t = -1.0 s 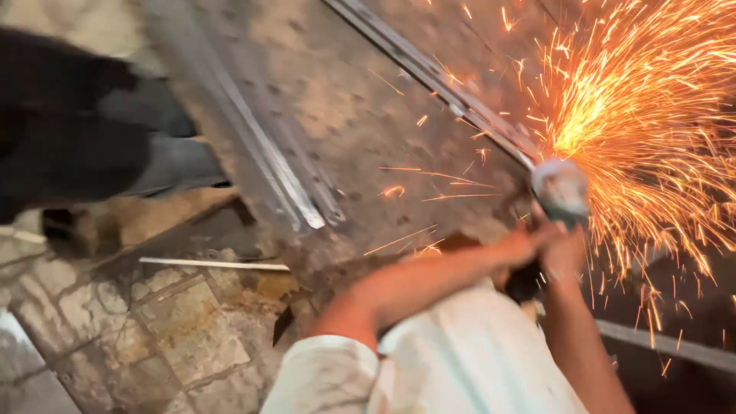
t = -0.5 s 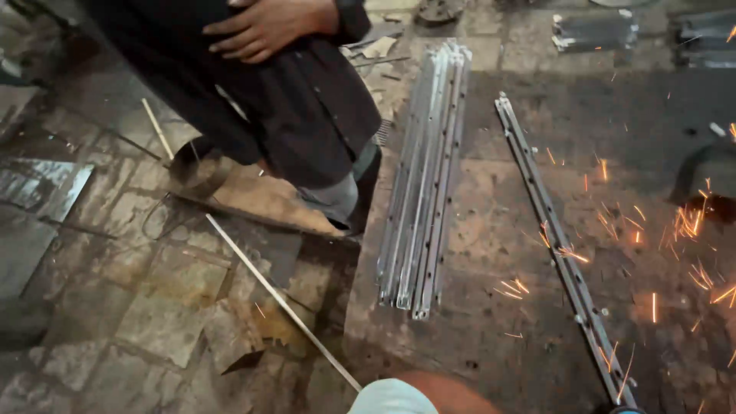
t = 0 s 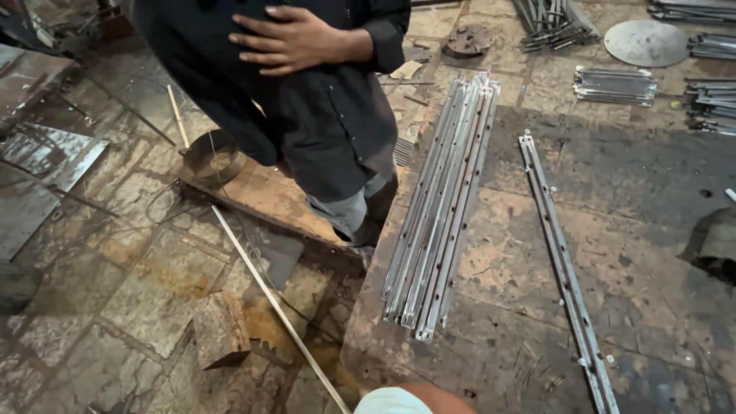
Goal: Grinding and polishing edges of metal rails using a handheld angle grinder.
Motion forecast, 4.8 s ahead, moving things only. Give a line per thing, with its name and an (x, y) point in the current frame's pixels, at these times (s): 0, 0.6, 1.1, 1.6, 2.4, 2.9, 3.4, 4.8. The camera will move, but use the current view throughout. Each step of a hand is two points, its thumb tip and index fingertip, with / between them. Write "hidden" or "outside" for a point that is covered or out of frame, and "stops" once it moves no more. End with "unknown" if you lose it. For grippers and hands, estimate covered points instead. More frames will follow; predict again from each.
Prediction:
left hand: (581, 408)/(570, 399) (571, 349)/(561, 357) outside outside outside outside outside outside
right hand: (619, 340)/(629, 342) (576, 331)/(583, 339) outside outside outside outside outside outside

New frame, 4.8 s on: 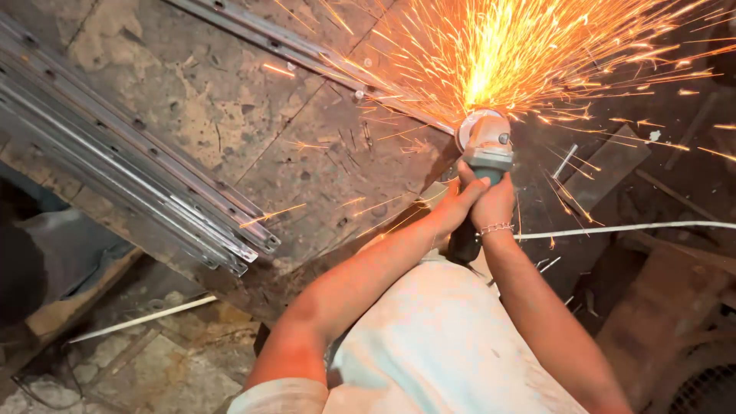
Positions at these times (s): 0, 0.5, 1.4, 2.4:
green angle grinder with blue disc: (486, 164) (471, 154) (482, 157) (473, 155)
left hand: (483, 180)/(481, 180) (478, 173)/(465, 171) (477, 174)/(476, 177) (472, 170)/(461, 160)
right hand: (459, 166)/(484, 162) (473, 160)/(474, 160) (453, 160)/(482, 155) (445, 164)/(468, 164)

